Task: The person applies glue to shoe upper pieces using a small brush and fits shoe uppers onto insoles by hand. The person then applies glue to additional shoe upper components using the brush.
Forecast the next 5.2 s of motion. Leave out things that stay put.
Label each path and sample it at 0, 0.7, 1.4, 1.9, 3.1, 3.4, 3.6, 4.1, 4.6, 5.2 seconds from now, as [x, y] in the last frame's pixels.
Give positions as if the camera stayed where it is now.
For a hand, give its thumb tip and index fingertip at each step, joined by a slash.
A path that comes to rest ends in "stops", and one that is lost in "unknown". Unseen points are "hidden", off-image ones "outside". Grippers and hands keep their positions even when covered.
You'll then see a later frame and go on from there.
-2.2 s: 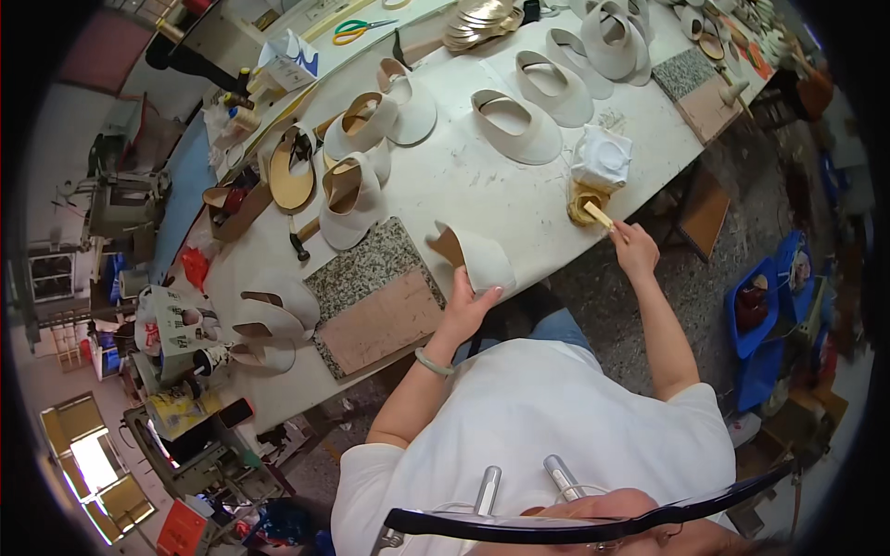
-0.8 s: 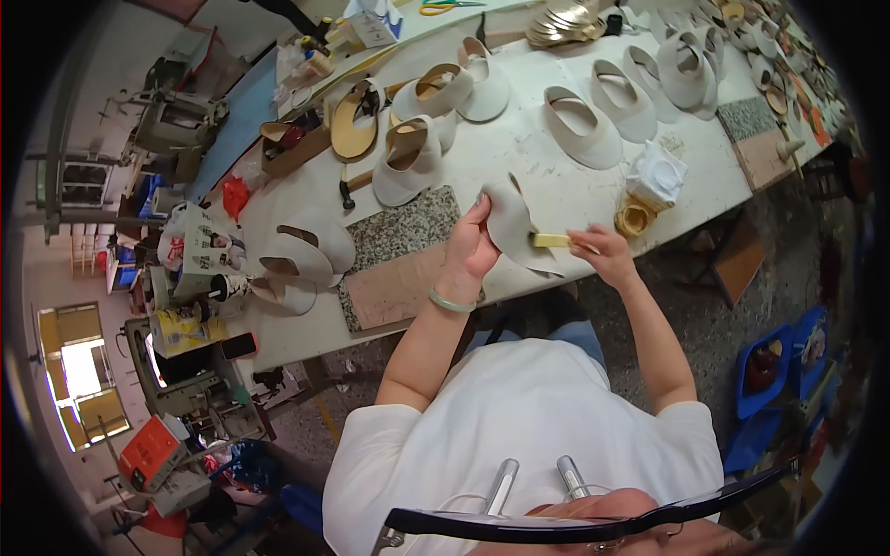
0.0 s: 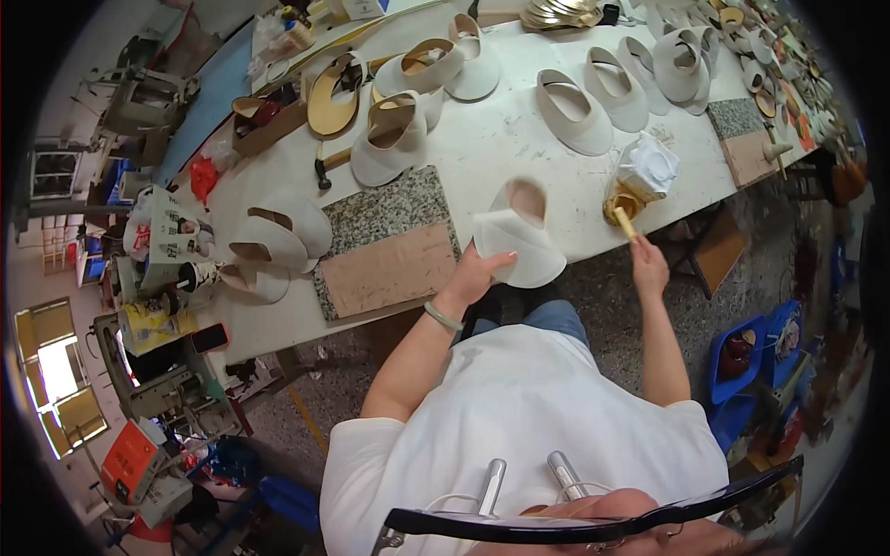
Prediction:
small yellow glue brush: [626, 224] [525, 227] [535, 242] [517, 247] [408, 135] [456, 156] [575, 180] [631, 216] [632, 208] [583, 182]
white shoe upper: [519, 236] [523, 224] [503, 237] [513, 245] [282, 223] stops
white shoe upper: [389, 140] [389, 140] [389, 140] [389, 140] [393, 141] [423, 174] [467, 194] [539, 206] [584, 198] [528, 192]
left hand: [514, 257]/[513, 232] [516, 259]/[504, 227] [486, 266]/[476, 238] [502, 274]/[493, 245] [326, 254]/[312, 261] [478, 222]/[455, 201] [505, 232]/[494, 214] [559, 230]/[557, 206] [602, 216]/[599, 190] [495, 166]/[508, 149]
right hand: [635, 244]/[640, 235] [554, 238]/[547, 225] [563, 245]/[554, 238] [545, 248]/[537, 243] [431, 133]/[422, 115] [463, 184]/[470, 191] [581, 206]/[580, 200] [638, 232]/[640, 228] [645, 231]/[644, 224] [594, 211]/[596, 194]

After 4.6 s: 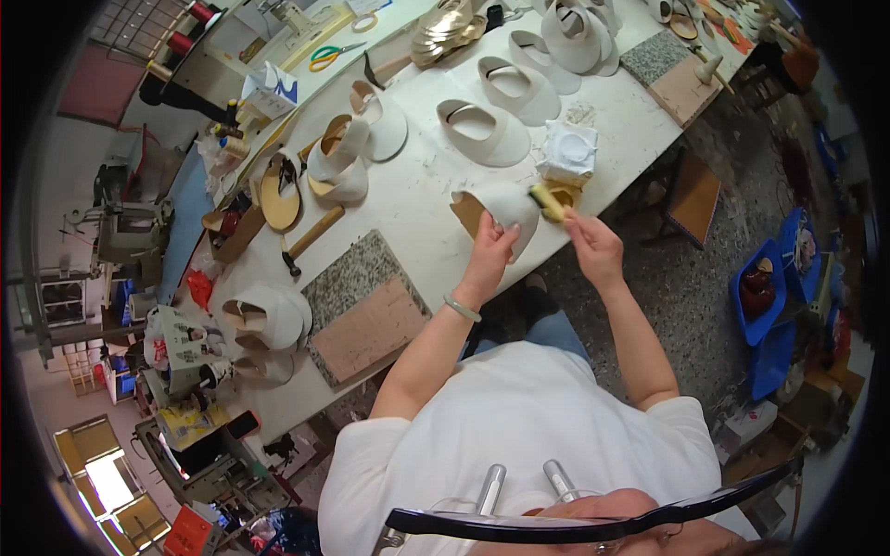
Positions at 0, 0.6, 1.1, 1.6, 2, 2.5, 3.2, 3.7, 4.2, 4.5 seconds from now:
small yellow glue brush: [551, 204] [485, 203] [386, 228] [407, 294] [356, 272] [370, 268] [378, 309] [390, 253] [334, 135] [366, 168]
white shoe upper: [496, 215] [438, 233] [378, 259] [381, 312] [386, 318] [378, 321] [377, 317] [369, 312] [311, 292] [311, 292]
white shoe upper: [338, 147] [338, 147] [338, 147] [338, 147] [338, 147] [338, 147] [338, 147] [338, 147] [335, 153] [353, 198]
left hand: [518, 226]/[510, 202] [400, 222]/[408, 202] [376, 280]/[381, 263] [390, 343]/[379, 326] [390, 341]/[377, 320] [380, 351]/[368, 332] [375, 345]/[365, 326] [363, 332]/[353, 311] [354, 339]/[335, 342] [398, 243]/[363, 231]
right hand: [570, 221]/[571, 214] [504, 226]/[502, 209] [394, 258]/[395, 258] [423, 282]/[419, 279] [377, 262]/[364, 262] [390, 263]/[380, 261] [391, 288]/[386, 287] [408, 252]/[402, 239] [352, 138]/[355, 130] [374, 193]/[382, 194]

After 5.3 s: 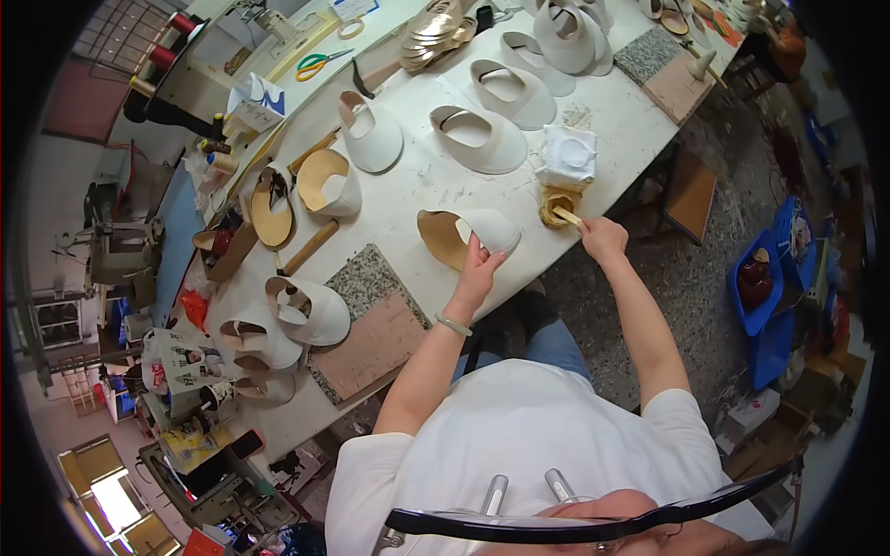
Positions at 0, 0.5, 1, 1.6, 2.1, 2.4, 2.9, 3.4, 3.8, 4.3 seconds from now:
small yellow glue brush: [569, 217] [568, 211] [522, 220] [486, 219] [387, 266] [390, 267] [407, 296] [396, 302] [375, 243] [334, 202]
white shoe upper: [470, 236] [503, 220] [489, 234] [434, 270] [396, 313] [384, 310] [389, 301] [394, 309] [395, 312] [269, 323]
left hand: [505, 253]/[493, 224] [528, 247]/[517, 216] [476, 230]/[474, 202] [388, 256]/[398, 240] [411, 314]/[407, 301] [396, 315]/[387, 300] [414, 322]/[401, 307] [412, 332]/[400, 315] [413, 338]/[397, 317] [298, 348]/[288, 340]
right hand: [580, 229]/[586, 229] [585, 231]/[587, 220] [547, 239]/[547, 220] [487, 258]/[480, 230] [401, 288]/[407, 283] [397, 286]/[400, 276] [425, 280]/[416, 271] [417, 286]/[403, 287] [396, 238]/[391, 237] [348, 205]/[339, 180]

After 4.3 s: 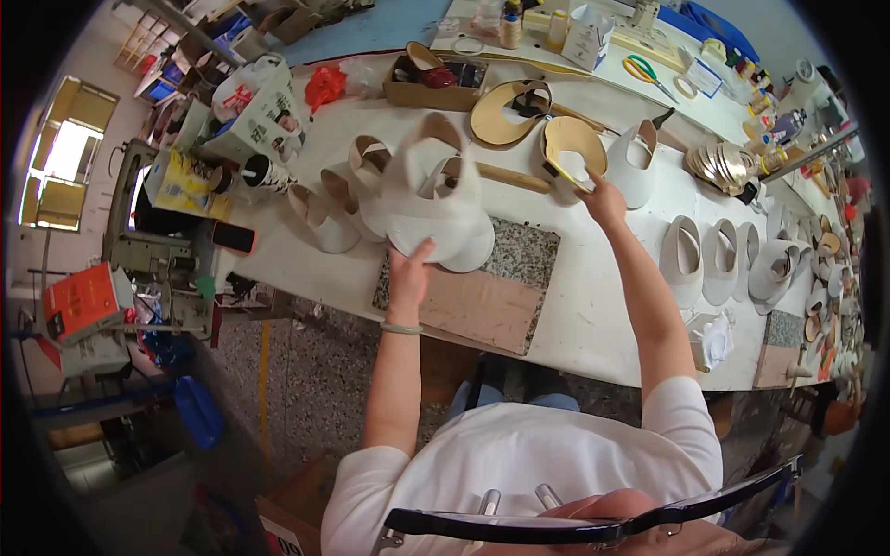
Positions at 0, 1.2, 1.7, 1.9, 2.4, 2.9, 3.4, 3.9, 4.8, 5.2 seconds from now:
small yellow glue brush: [566, 175] [667, 373] [688, 358] [686, 359] [660, 339] [629, 307] [614, 328] [623, 326] [631, 254] [612, 155]
white shoe upper: [573, 157] [628, 320] [670, 322] [665, 324] [637, 314] [610, 330] [610, 323] [589, 329] [561, 276] [482, 236]
left hand: [433, 244]/[424, 223] [640, 331]/[637, 302] [669, 363]/[676, 323] [668, 338]/[673, 304] [631, 284]/[644, 278] [612, 358]/[614, 338] [592, 345]/[596, 325] [567, 344]/[573, 323] [554, 296]/[553, 267] [457, 307]/[436, 290]
right hand: [574, 192]/[586, 168] [664, 392]/[667, 390] [687, 383]/[690, 376] [687, 383]/[689, 374] [663, 359]/[667, 349] [621, 326]/[618, 328] [624, 349]/[628, 338] [635, 348]/[636, 340] [644, 277]/[645, 263] [619, 169]/[630, 163]

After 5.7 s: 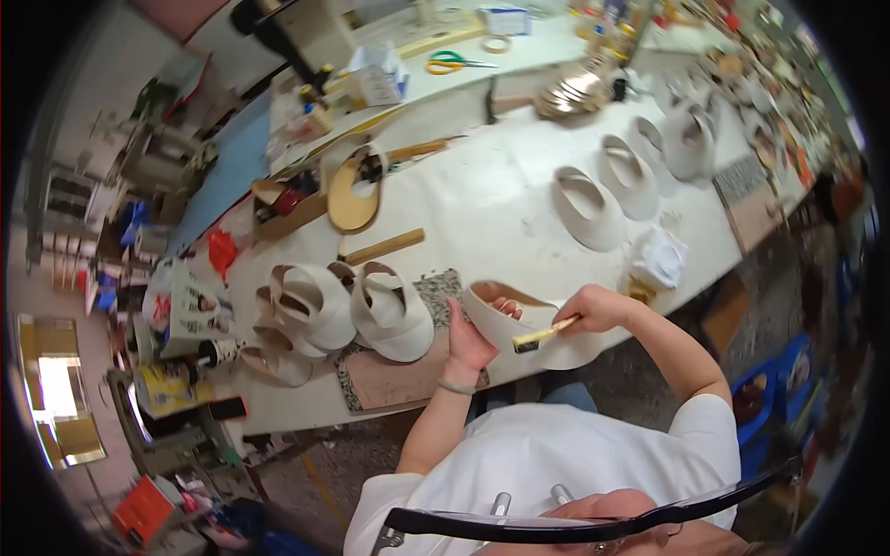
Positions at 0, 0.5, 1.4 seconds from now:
small yellow glue brush: [544, 334] [645, 311] [661, 298]
white shoe upper: [526, 325] [551, 281] [602, 292]
left hand: [462, 297]/[500, 297] [543, 293]/[548, 272] [620, 322]/[619, 289]
right hand: [566, 336]/[557, 328] [655, 327]/[657, 324] [667, 322]/[669, 314]

